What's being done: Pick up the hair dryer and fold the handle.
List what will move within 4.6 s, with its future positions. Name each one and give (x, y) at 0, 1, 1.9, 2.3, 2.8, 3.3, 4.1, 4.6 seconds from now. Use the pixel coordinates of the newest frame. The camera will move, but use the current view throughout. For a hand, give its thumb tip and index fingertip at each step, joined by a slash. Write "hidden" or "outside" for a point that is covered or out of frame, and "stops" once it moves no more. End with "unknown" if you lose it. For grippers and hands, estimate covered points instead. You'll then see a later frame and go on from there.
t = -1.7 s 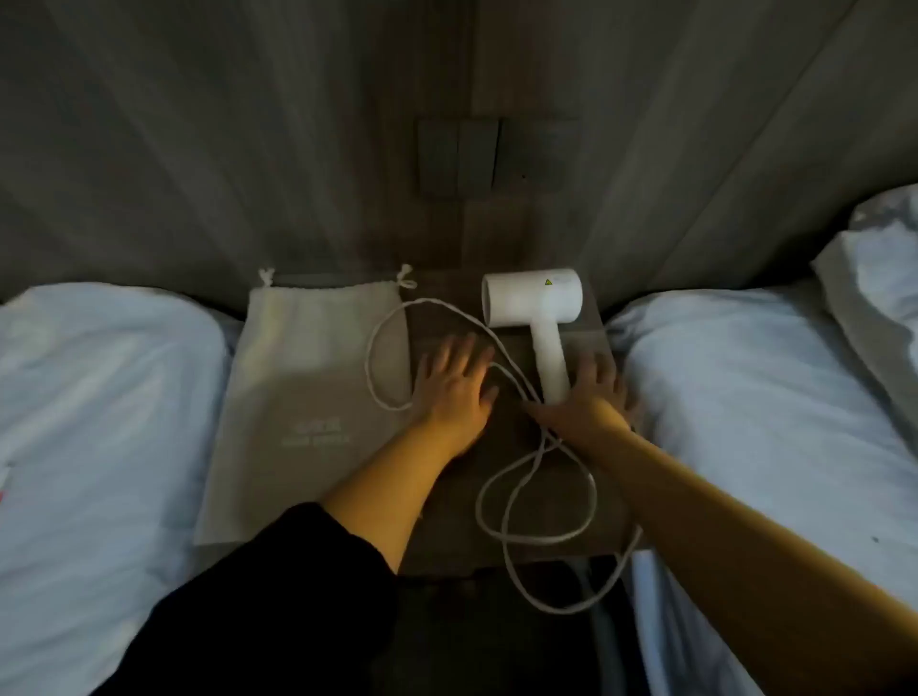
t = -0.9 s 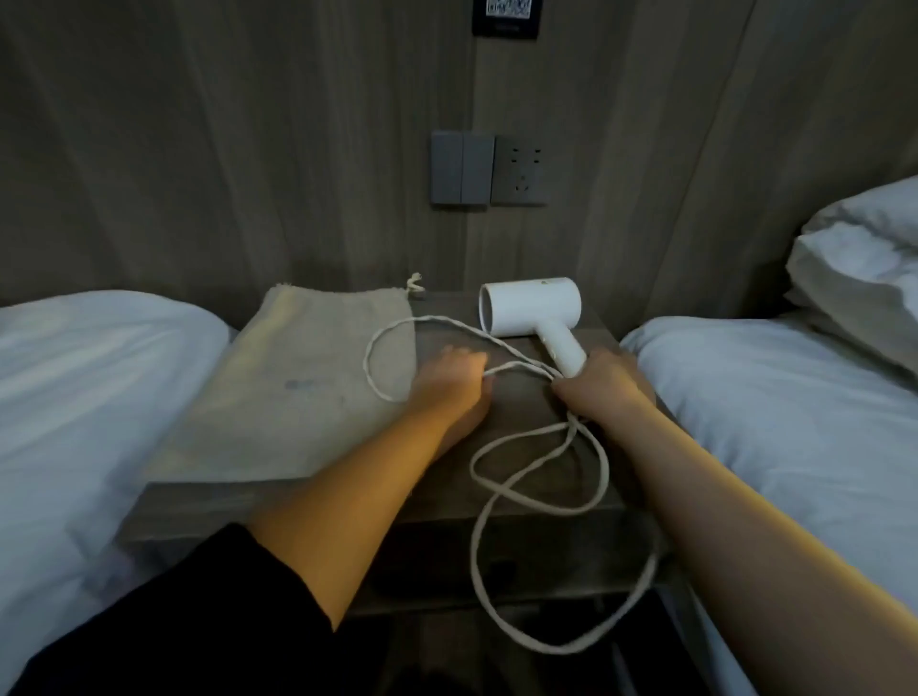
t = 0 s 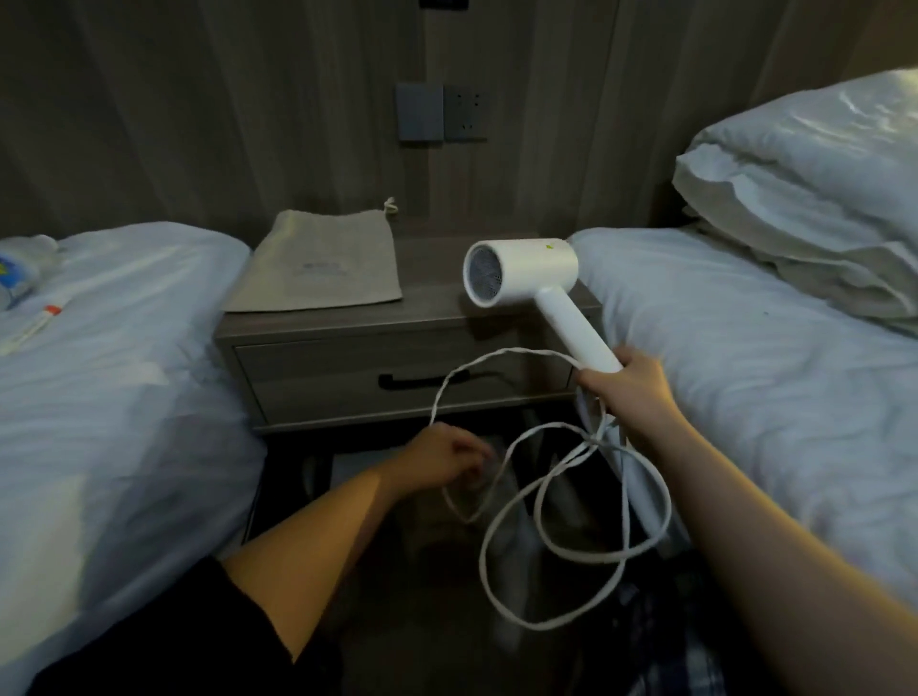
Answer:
white hair dryer with cord: (538, 284) (421, 384) (462, 406) (432, 368) (413, 350) (437, 362) (455, 394) (454, 400)
left hand: (481, 455)/(486, 454) (408, 383)/(410, 362) (455, 409)/(439, 372) (427, 379)/(412, 352) (414, 361)/(389, 335) (445, 370)/(409, 337) (448, 399)/(430, 352) (451, 399)/(430, 362)
right hand: (577, 376)/(588, 367) (590, 386)/(579, 353) (516, 379)/(509, 406) (552, 448)/(552, 460) (576, 420)/(565, 417) (505, 451)/(499, 461) (486, 405)/(510, 414) (486, 400)/(510, 423)

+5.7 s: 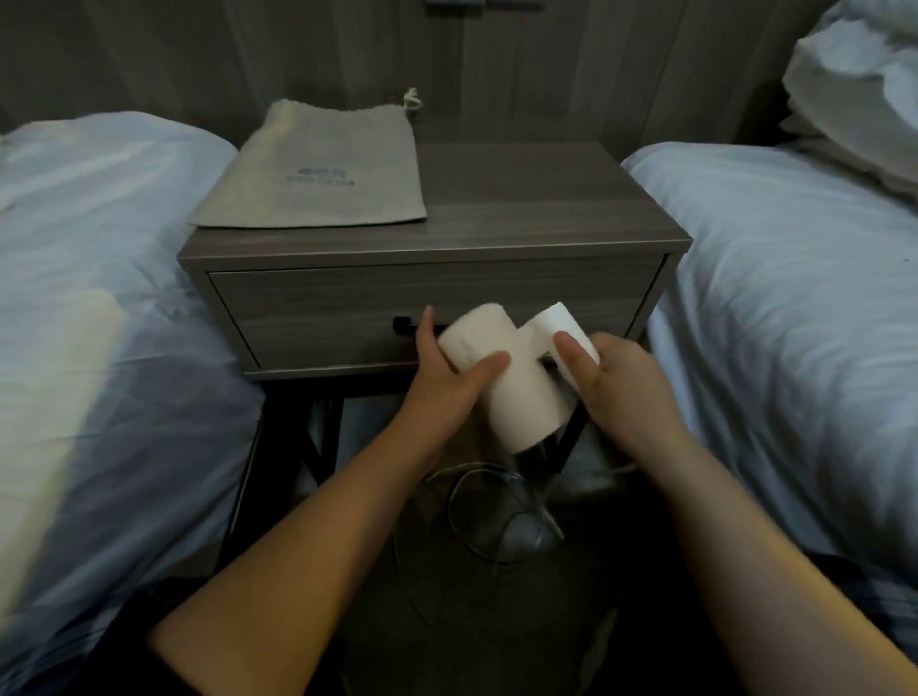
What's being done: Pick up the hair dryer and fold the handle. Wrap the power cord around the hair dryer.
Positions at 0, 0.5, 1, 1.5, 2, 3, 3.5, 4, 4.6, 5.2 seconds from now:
white hair dryer with cord: (519, 370) (531, 434) (511, 376) (506, 292) (488, 272) (528, 365) (531, 433) (535, 363) (516, 312) (516, 301)
left hand: (505, 353)/(437, 305) (493, 475)/(523, 380) (484, 421)/(487, 355) (461, 325)/(476, 310) (471, 303)/(448, 284) (527, 414)/(512, 341) (489, 455)/(509, 399) (484, 387)/(509, 350) (487, 328)/(489, 316) (512, 351)/(472, 295)
right hand: (557, 332)/(575, 372) (533, 387)/(569, 394) (645, 287)/(615, 327) (581, 294)/(563, 322) (528, 434)/(498, 377) (538, 378)/(534, 367) (591, 363)/(583, 358) (564, 345)/(546, 340) (544, 337)/(530, 377) (529, 374)/(532, 411)

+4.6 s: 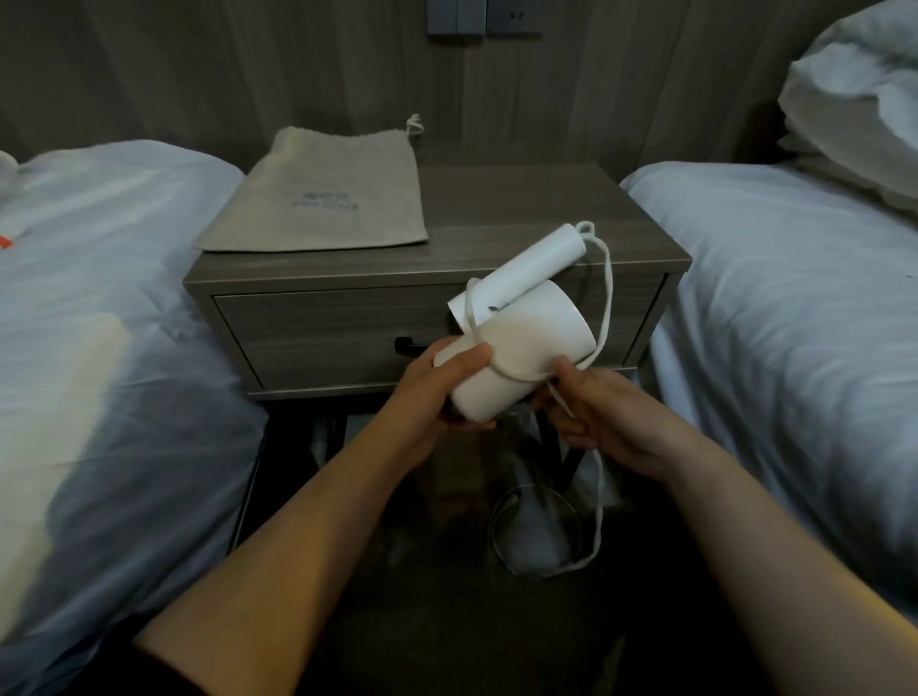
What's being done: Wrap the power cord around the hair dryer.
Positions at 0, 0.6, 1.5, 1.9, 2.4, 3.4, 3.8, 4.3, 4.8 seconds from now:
white hair dryer with cord: (516, 333) (516, 322) (532, 414) (534, 441) (535, 446) (507, 469) (498, 468) (497, 477) (493, 449)
left hand: (487, 349)/(489, 337) (512, 372)/(472, 317) (512, 455)/(516, 377) (501, 467)/(520, 400) (518, 475)/(521, 397) (521, 443)/(510, 412) (504, 429)/(498, 409) (509, 436)/(508, 420) (494, 397)/(501, 383)
right hand: (544, 359)/(531, 398) (529, 394)/(533, 432) (550, 384)/(555, 343) (554, 376)/(547, 352) (547, 372)/(533, 380) (542, 410)/(520, 374) (536, 395)/(533, 403) (541, 396)/(557, 415) (570, 386)/(558, 377)

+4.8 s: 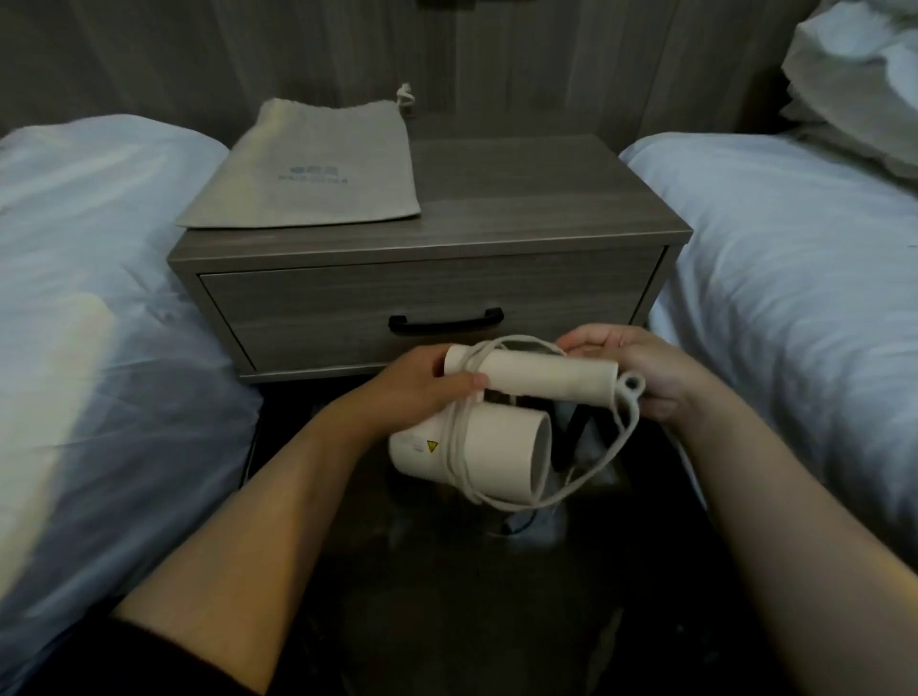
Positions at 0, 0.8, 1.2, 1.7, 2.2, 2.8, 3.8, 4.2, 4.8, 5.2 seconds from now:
white hair dryer with cord: (491, 426) (490, 353) (492, 352) (502, 337) (510, 319) (501, 299) (506, 368) (518, 391) (536, 413) (540, 442)
left hand: (491, 374)/(498, 360) (452, 305)/(471, 330) (453, 301)/(472, 344) (482, 323)/(473, 319) (511, 397)/(460, 251) (499, 377)/(464, 229) (477, 422)/(509, 300) (489, 441)/(533, 327) (512, 462)/(567, 370) (494, 487)/(561, 386)
right hand: (568, 362)/(556, 353) (542, 396)/(499, 345) (502, 364)/(491, 353) (521, 350)/(501, 337) (523, 338)/(537, 370) (530, 363)/(538, 403) (530, 391)/(594, 382) (574, 346)/(595, 338) (551, 350)/(553, 341) (594, 347)/(584, 345)

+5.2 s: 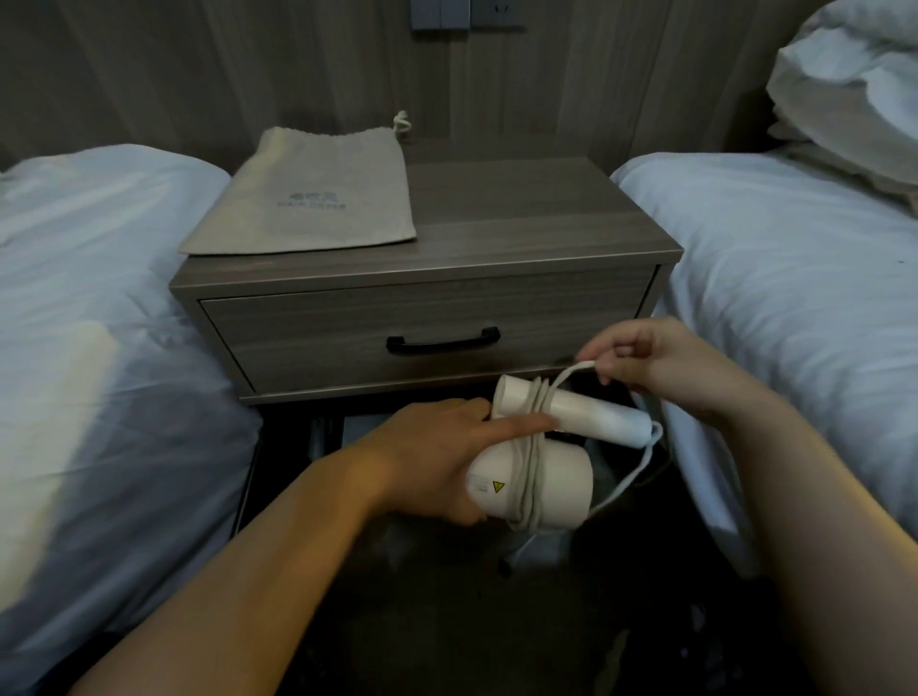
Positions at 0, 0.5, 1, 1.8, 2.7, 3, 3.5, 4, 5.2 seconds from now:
white hair dryer with cord: (536, 462) (544, 438) (511, 335) (495, 324) (514, 349) (491, 346) (510, 388) (537, 423) (545, 392)
left hand: (492, 509)/(556, 406) (501, 501)/(546, 370) (500, 388)/(467, 280) (501, 390)/(447, 262) (489, 418)/(497, 308) (468, 411)/(480, 300) (485, 437)/(518, 337) (509, 468)/(553, 374) (520, 471)/(527, 333)
right hand: (589, 366)/(578, 365) (580, 369)/(577, 367) (555, 366)/(561, 362) (522, 365)/(525, 372) (539, 428)/(562, 440) (540, 412)/(549, 428) (546, 388)/(599, 389) (569, 360)/(583, 353) (604, 350)/(583, 342)

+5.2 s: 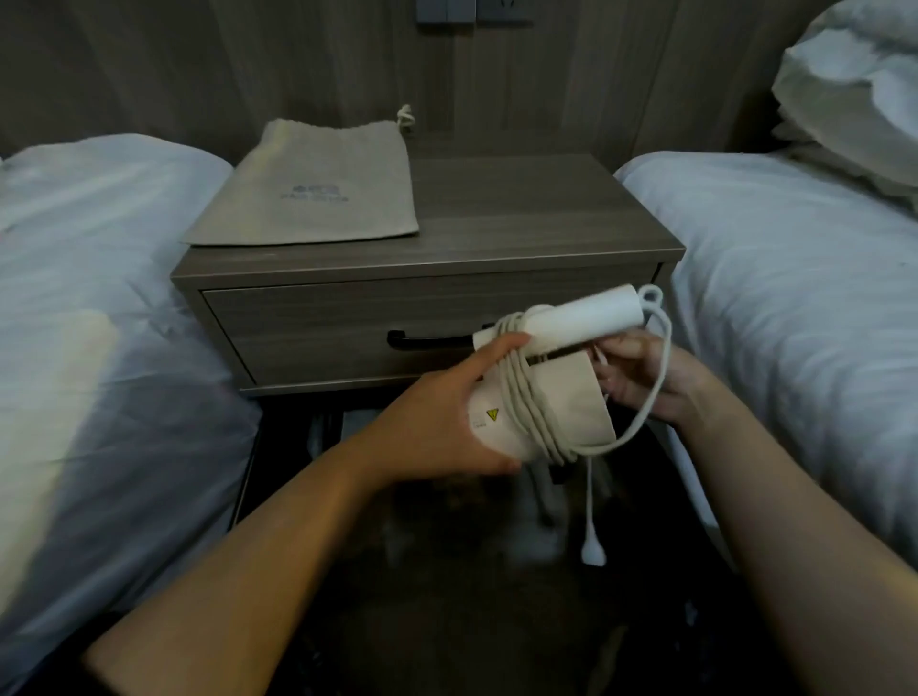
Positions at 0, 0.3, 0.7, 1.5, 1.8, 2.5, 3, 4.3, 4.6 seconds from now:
white hair dryer with cord: (545, 387) (530, 355) (526, 335) (499, 330) (508, 339) (503, 401) (509, 426) (507, 418) (509, 433)
left hand: (519, 466)/(528, 328) (525, 422)/(504, 299) (519, 394)/(491, 291) (510, 395)/(464, 265) (509, 401)/(483, 272) (484, 453)/(500, 336) (488, 484)/(511, 356) (486, 462)/(502, 350) (488, 475)/(509, 365)
right hand: (605, 347)/(584, 339) (553, 348)/(545, 341) (563, 343)/(578, 366) (549, 393)/(570, 421) (562, 410)/(608, 434) (568, 389)/(550, 410) (560, 353)/(550, 360) (538, 475)/(505, 360) (577, 497)/(504, 380)

